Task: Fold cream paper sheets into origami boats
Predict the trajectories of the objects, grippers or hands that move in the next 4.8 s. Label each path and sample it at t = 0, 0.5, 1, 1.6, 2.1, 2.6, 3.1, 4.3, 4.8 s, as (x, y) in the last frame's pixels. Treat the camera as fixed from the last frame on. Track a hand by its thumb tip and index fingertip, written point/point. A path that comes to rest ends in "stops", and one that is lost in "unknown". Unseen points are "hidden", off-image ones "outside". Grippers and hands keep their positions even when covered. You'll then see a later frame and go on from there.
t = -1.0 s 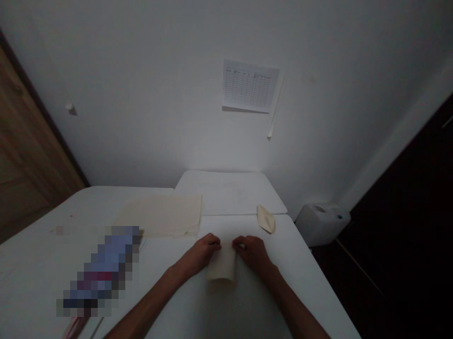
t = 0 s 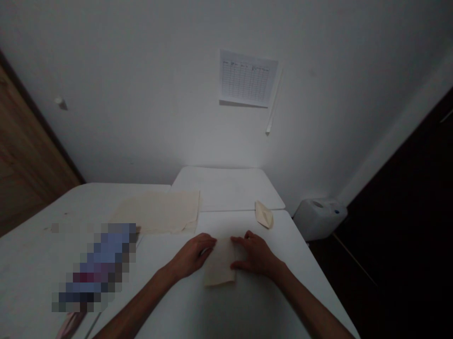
folded cream paper sheet: (221, 262) (221, 262) (221, 261) (221, 258) (221, 257) (226, 256) (228, 257) (231, 255) (226, 255)
left hand: (213, 248)/(220, 247) (210, 272)/(216, 245) (207, 294)/(217, 245) (218, 264)/(220, 243) (220, 266)/(221, 241) (222, 246)/(222, 243) (222, 248)/(233, 238) (229, 270)/(229, 239) (227, 268)/(224, 239)
right hand: (232, 271)/(232, 238) (234, 285)/(233, 238) (236, 294)/(233, 238) (228, 255)/(222, 242) (227, 257)/(224, 237) (236, 246)/(231, 235) (237, 246)/(233, 233) (249, 254)/(238, 249) (237, 248)/(230, 238)

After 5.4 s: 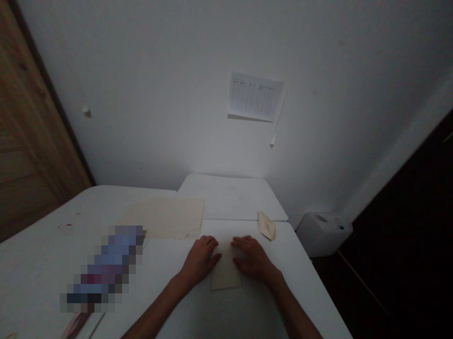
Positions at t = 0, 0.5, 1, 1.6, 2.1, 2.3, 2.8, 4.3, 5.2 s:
folded cream paper sheet: (226, 266) (224, 267) (232, 253) (234, 261) (229, 263) (227, 264) (227, 264) (231, 258) (232, 258)
left hand: (218, 254)/(220, 247) (218, 248)/(221, 245) (223, 247)/(228, 250) (206, 289)/(229, 267) (204, 292)/(227, 271) (201, 289)/(219, 281) (202, 282)/(215, 279) (223, 253)/(224, 254) (224, 254)/(224, 253)
right hand: (237, 260)/(232, 244) (235, 255)/(232, 238) (238, 239)/(237, 243) (252, 263)/(258, 245) (240, 272)/(233, 269) (239, 279)/(234, 269) (240, 282)/(235, 270) (237, 285)/(233, 260) (235, 286)/(230, 268)

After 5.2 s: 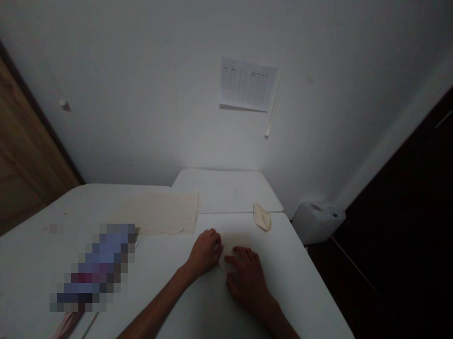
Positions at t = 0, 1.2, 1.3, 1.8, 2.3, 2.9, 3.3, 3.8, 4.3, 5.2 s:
left hand: (219, 247)/(220, 246) (225, 267)/(224, 250) (226, 270)/(224, 250) (222, 264)/(225, 253) (220, 263)/(224, 253) (220, 263)/(223, 255) (215, 276)/(224, 279) (214, 276)/(224, 273) (201, 256)/(207, 251) (213, 269)/(224, 261)
right hand: (231, 277)/(226, 260) (239, 272)/(231, 258) (240, 272)/(231, 258) (236, 266)/(230, 260) (228, 272)/(226, 251) (227, 277)/(225, 247) (227, 277)/(226, 247) stops

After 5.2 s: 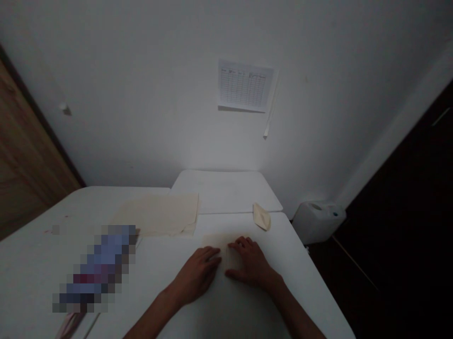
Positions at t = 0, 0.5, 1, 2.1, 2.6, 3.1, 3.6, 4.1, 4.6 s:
folded cream paper sheet: (226, 253) (227, 253) (226, 252) (225, 253) (225, 252) (225, 253) (232, 252) (235, 250) (236, 250)
left hand: (214, 269)/(224, 261) (222, 266)/(227, 258) (222, 271)/(226, 256) (221, 267)/(220, 252) (201, 241)/(198, 242) (218, 262)/(222, 262) (226, 274)/(228, 248) (231, 276)/(233, 264) (233, 274)/(235, 263)
right hand: (228, 278)/(229, 246) (229, 275)/(229, 252) (229, 269)/(229, 252) (227, 277)/(225, 247) (227, 279)/(225, 247) (227, 279)/(225, 247) (245, 256)/(242, 238) (250, 243)/(252, 230) (255, 253)/(248, 240)

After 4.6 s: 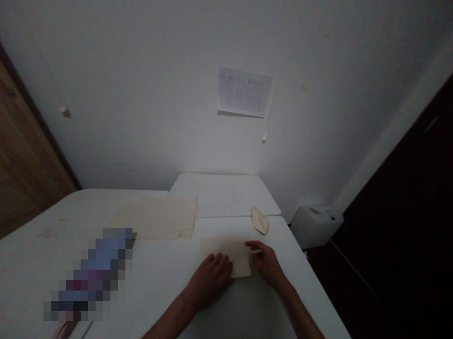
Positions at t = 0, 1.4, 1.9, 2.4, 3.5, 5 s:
folded cream paper sheet: (234, 255) (225, 255) stops
left hand: (231, 280)/(233, 268) (218, 272)/(223, 274) (216, 275)/(223, 278) (219, 275)/(222, 283) (220, 276)/(221, 278) (218, 280)/(221, 274)
right hand: (253, 258)/(246, 245) (233, 255)/(231, 255) (230, 254)/(227, 245) (230, 253)/(227, 244) (230, 253)/(227, 241) (232, 252)/(227, 249)

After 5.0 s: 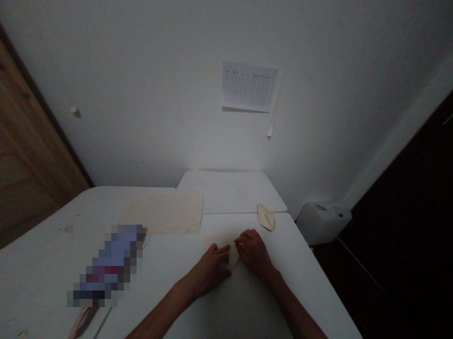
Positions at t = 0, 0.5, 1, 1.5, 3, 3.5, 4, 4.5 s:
left hand: (226, 274)/(228, 269) (228, 274)/(228, 269) (233, 272)/(228, 269) (227, 275)/(228, 269) (230, 272)/(229, 269) (228, 273)/(228, 268) (225, 261)/(229, 268) (223, 250)/(226, 256)
right hand: (238, 247)/(234, 244) (244, 273)/(232, 269) (244, 277)/(236, 272) (252, 260)/(249, 253) (248, 279)/(234, 268) (259, 261)/(249, 249) (240, 250)/(239, 251) (235, 249)/(231, 251)

